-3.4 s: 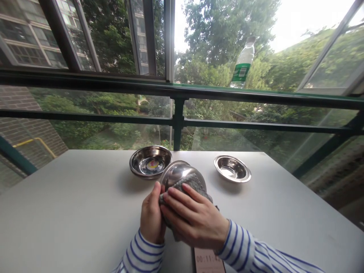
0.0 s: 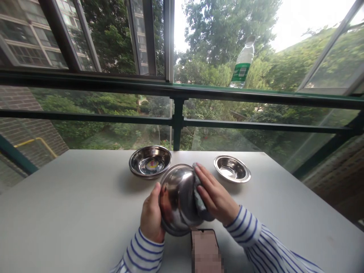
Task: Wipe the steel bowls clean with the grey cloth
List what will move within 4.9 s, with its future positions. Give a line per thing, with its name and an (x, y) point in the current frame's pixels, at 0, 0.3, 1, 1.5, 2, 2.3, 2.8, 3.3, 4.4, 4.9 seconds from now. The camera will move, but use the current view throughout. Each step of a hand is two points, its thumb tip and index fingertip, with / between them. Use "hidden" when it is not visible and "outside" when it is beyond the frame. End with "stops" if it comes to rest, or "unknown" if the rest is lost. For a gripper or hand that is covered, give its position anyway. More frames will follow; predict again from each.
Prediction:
steel bowl: (181, 199) (182, 199) (180, 199) (179, 200) (181, 194) (185, 192) (182, 199) (178, 202) (180, 198) (178, 198)
grey cloth: (200, 197) (184, 200) (180, 200) (183, 201) (210, 187) (214, 187) (221, 184) (194, 196) (188, 190) (182, 185)
left hand: (163, 183)/(173, 185) (164, 186)/(172, 193) (160, 187)/(171, 190) (160, 186)/(171, 193) (160, 183)/(171, 180) (163, 186)/(169, 181) (161, 186)/(168, 179) (161, 186)/(169, 179) (159, 186)/(165, 179) (158, 186)/(164, 180)
right hand: (197, 193)/(191, 172) (183, 194)/(175, 176) (179, 191)/(171, 175) (181, 195)/(172, 178) (212, 166)/(205, 162) (221, 169)/(214, 162) (228, 169)/(215, 162) (196, 201)/(192, 177) (188, 212)/(174, 194) (190, 201)/(179, 184)

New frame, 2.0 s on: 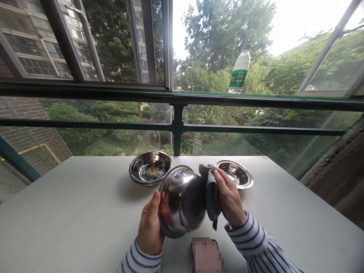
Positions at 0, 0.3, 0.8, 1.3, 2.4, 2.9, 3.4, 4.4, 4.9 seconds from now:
steel bowl: (182, 202) (186, 199) (183, 207) (179, 210) (181, 205) (179, 206) (183, 213) (187, 217) (189, 217)
grey cloth: (211, 194) (215, 194) (222, 191) (195, 204) (189, 197) (183, 192) (195, 197) (190, 211) (195, 194)
left hand: (160, 190)/(171, 187) (163, 194)/(169, 188) (161, 193)/(169, 185) (161, 193)/(170, 185) (159, 193)/(166, 185) (158, 193)/(164, 187) (163, 196)/(171, 189) (168, 198)/(180, 194) (168, 198)/(179, 192)
right hand: (213, 172)/(205, 167) (222, 175)/(215, 167) (229, 175)/(216, 167) (197, 209)/(192, 184) (188, 221)/(175, 201) (191, 209)/(180, 191) (199, 206)/(191, 194) (198, 213)/(189, 203) (200, 204)/(190, 191)

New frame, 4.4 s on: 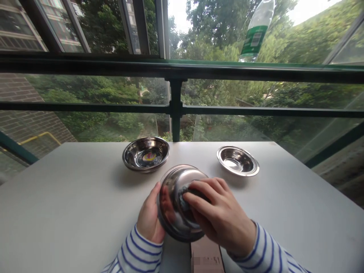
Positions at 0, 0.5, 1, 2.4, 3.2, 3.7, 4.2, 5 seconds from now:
steel bowl: (184, 202) (186, 202) (185, 203) (178, 185) (176, 191) (179, 193) (180, 194) (174, 192)
grey cloth: (187, 197) (192, 181) (187, 182) (200, 196) (191, 188) (191, 175) (192, 168) (170, 177)
left hand: (165, 184)/(177, 180) (165, 184)/(177, 178) (166, 183)/(176, 177) (153, 180)/(161, 169) (155, 181)/(163, 172) (159, 180)/(166, 171) (160, 178)/(167, 173) (156, 182)/(164, 188)
right hand: (195, 200)/(186, 190) (198, 190)/(187, 178) (190, 189)/(179, 177) (187, 233)/(174, 227) (197, 203)/(187, 190) (197, 189)/(186, 174) (201, 180)/(188, 166) (175, 174)/(163, 165)

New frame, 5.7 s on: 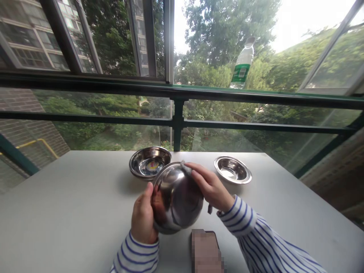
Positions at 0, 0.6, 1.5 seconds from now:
steel bowl: (177, 197) (172, 199) (169, 195)
grey cloth: (188, 170) (198, 188) (186, 203)
right hand: (193, 173)/(183, 166) (200, 186)/(192, 169) (196, 220)/(179, 210)

